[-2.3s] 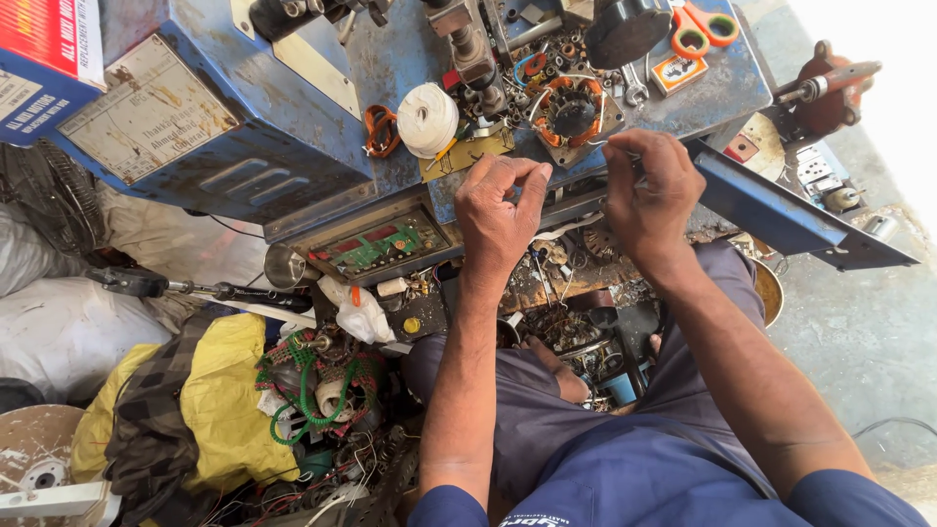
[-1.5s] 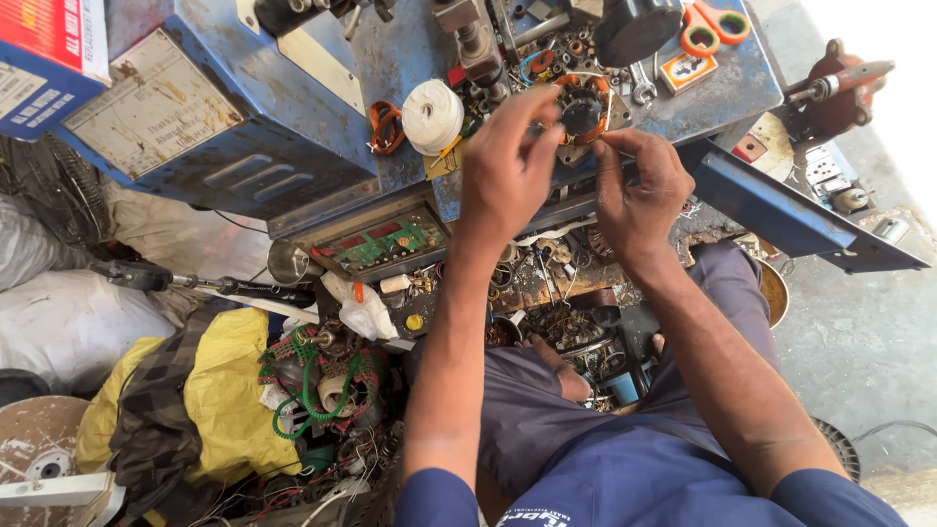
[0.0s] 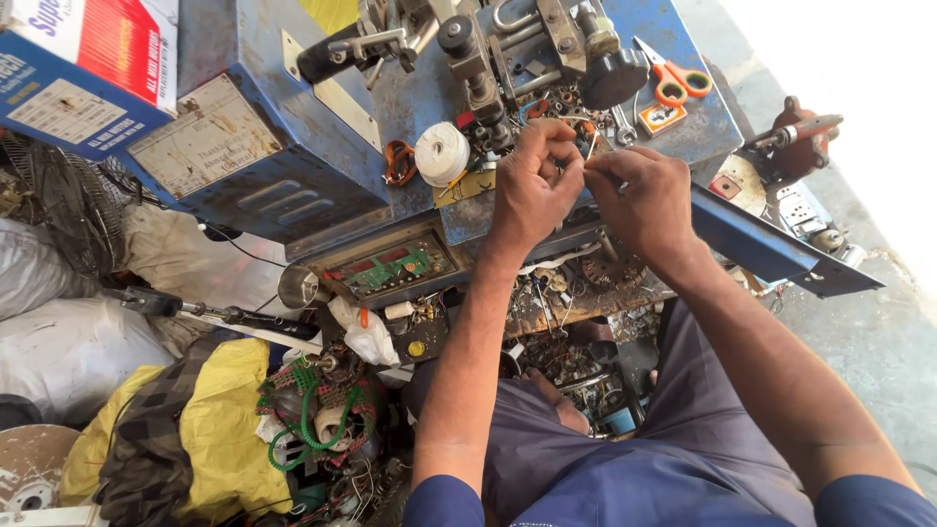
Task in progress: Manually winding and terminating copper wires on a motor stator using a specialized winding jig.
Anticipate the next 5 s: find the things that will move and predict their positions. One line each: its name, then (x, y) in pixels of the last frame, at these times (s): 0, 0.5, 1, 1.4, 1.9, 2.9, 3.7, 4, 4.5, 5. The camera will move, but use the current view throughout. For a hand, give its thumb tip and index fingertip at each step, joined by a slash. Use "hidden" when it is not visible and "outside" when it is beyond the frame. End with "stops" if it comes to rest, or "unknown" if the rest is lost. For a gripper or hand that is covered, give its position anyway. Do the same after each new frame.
motor stator with copper coils: (577, 142) (577, 142) (577, 142) (577, 142) (559, 140) (561, 131) (563, 126) (563, 127) (564, 137) (564, 140)
left hand: (576, 165)/(567, 133) (587, 180)/(575, 160) (582, 197)/(561, 182) (555, 167)/(551, 140) (596, 175)/(598, 161) (600, 170)/(602, 157) (591, 172)/(595, 160) (587, 177)/(588, 166) (593, 167)/(585, 159) (577, 157)/(576, 146)
right hand: (589, 171)/(593, 162) (591, 163)/(591, 170) (584, 149)/(582, 161) (586, 153)/(592, 147) (587, 151)/(593, 151) (581, 134)/(596, 144) (581, 134)/(600, 141) (578, 135)/(586, 146) (599, 148)/(601, 145) (604, 143)/(602, 140)

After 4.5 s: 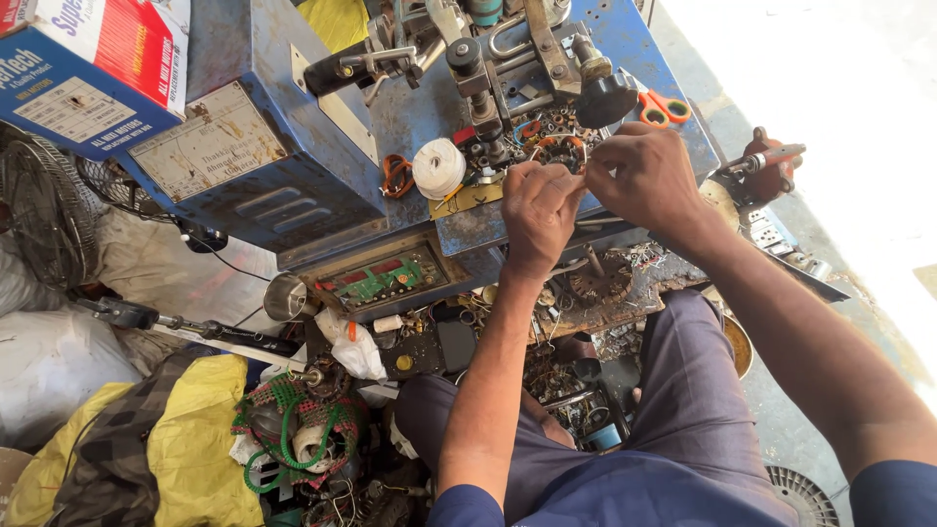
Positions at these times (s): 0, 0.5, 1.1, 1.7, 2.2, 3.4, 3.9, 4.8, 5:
left hand: (588, 185)/(581, 177) (574, 175)/(574, 164) (581, 179)/(573, 171) (578, 181)/(576, 175) (577, 180)/(572, 175) (574, 187)/(568, 186) (575, 188)/(569, 187) (554, 180)/(559, 171) (555, 205)/(546, 195)
right hand: (594, 167)/(595, 165) (598, 163)/(596, 161) (598, 166)/(591, 161) (591, 187)/(591, 178) (598, 184)/(592, 180) (590, 175)/(582, 162) (594, 188)/(599, 174) (578, 190)/(583, 185) (579, 187)/(582, 185)

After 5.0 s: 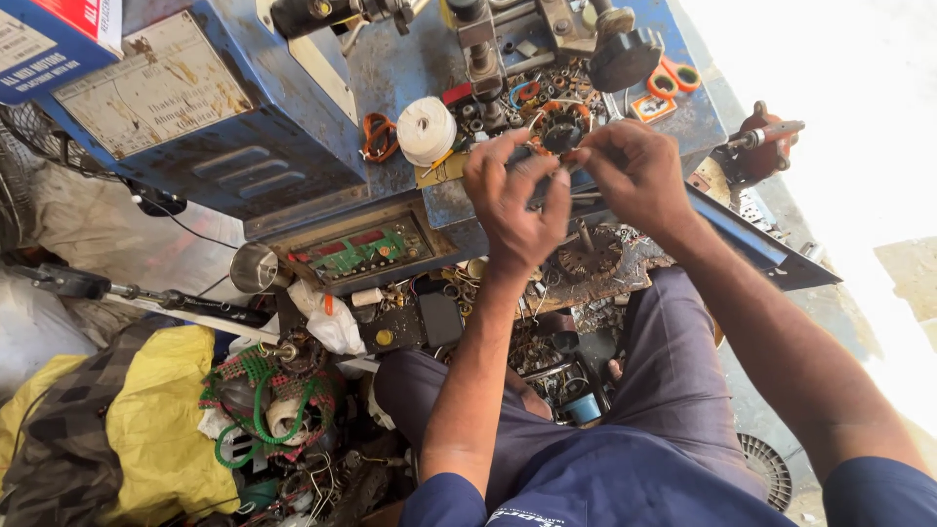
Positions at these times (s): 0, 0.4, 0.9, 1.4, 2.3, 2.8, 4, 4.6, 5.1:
left hand: (559, 173)/(551, 162) (593, 175)/(573, 167) (598, 153)/(577, 144) (597, 162)/(591, 150) (582, 152)/(576, 150) (575, 152)/(562, 117) (570, 154)/(547, 112) (570, 152)/(545, 113) (573, 157)/(557, 124)

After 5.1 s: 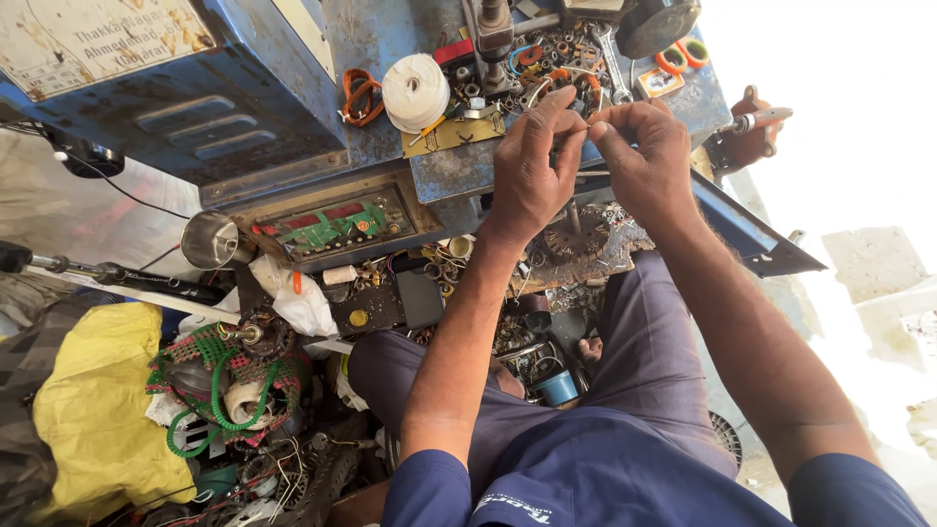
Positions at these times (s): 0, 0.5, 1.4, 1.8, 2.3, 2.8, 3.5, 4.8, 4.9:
left hand: (582, 130)/(569, 90) (580, 119)/(593, 96) (583, 108)/(584, 105) (586, 95)/(593, 67) (605, 128)/(593, 116) (600, 130)/(585, 122) (590, 123)/(591, 117) (603, 116)/(606, 82) (598, 114)/(603, 83)
right hand: (598, 128)/(600, 125) (603, 130)/(605, 123) (603, 144)/(600, 129) (628, 107)/(617, 101) (587, 103)/(586, 86) (607, 119)/(607, 104) (593, 109)/(589, 99) (599, 123)/(602, 122) (600, 123)/(601, 118)

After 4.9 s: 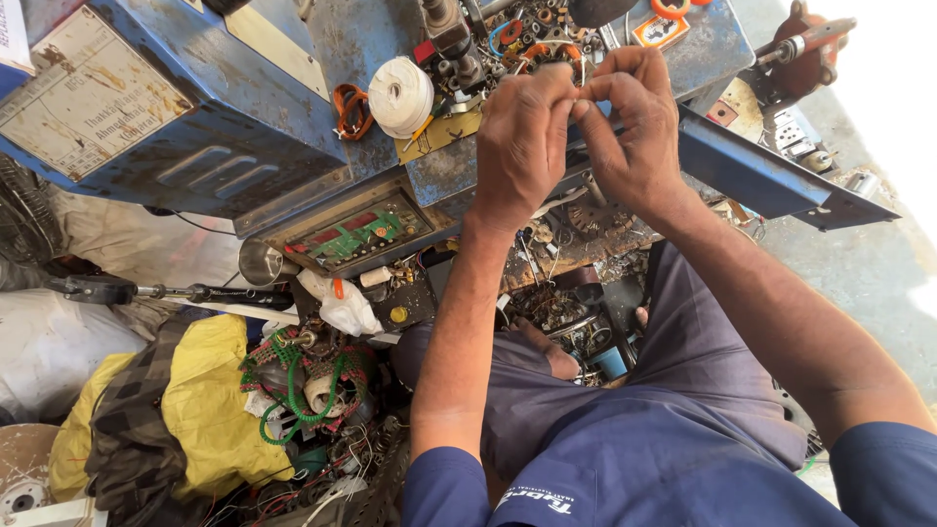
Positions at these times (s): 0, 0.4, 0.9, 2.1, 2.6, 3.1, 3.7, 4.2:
motor stator with copper coils: (555, 67) (555, 67) (555, 67) (555, 67) (555, 67) (555, 67) (555, 67) (542, 100)
short white wire sleeve: hidden hidden hidden hidden (566, 103) (554, 129) stops
left hand: (574, 100)/(567, 70) (570, 102)/(543, 64) (573, 106)/(567, 72) (571, 102)/(565, 70) (548, 94)/(540, 69) (539, 99)/(528, 45) (536, 148)/(510, 115) (544, 133)/(538, 132)
right hand: (579, 107)/(581, 101) (584, 102)/(586, 101) (580, 97)/(589, 101) (580, 115)/(584, 104) (588, 113)/(594, 102) (598, 104)/(600, 86) (660, 35)/outside (594, 67)/(591, 48)

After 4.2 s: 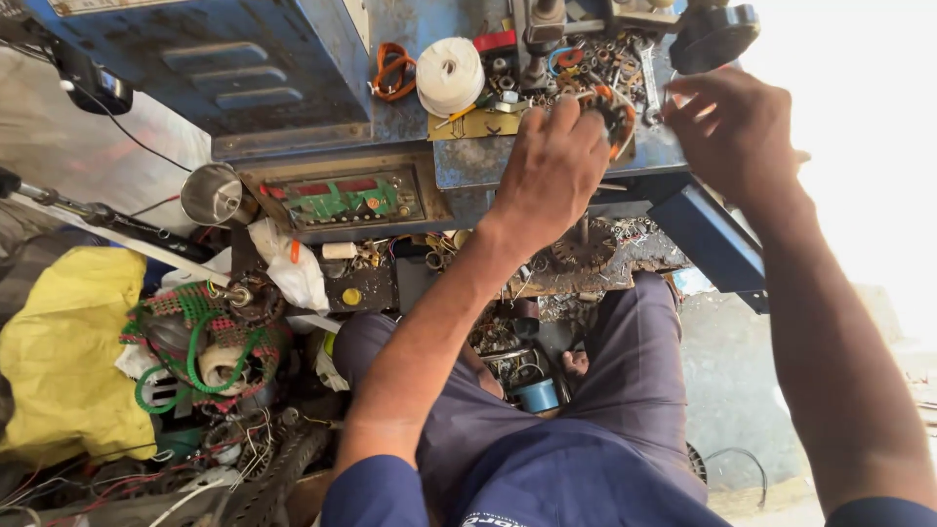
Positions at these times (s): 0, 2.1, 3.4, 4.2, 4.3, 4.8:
motor stator with copper coils: (603, 124) (585, 136) (596, 134) (581, 136) stops
right hand: (667, 110)/(668, 89) (636, 136)/(628, 136) (635, 118)/(629, 109) (642, 111)/(633, 122) (640, 113)/(631, 125) (619, 124)/(624, 128)

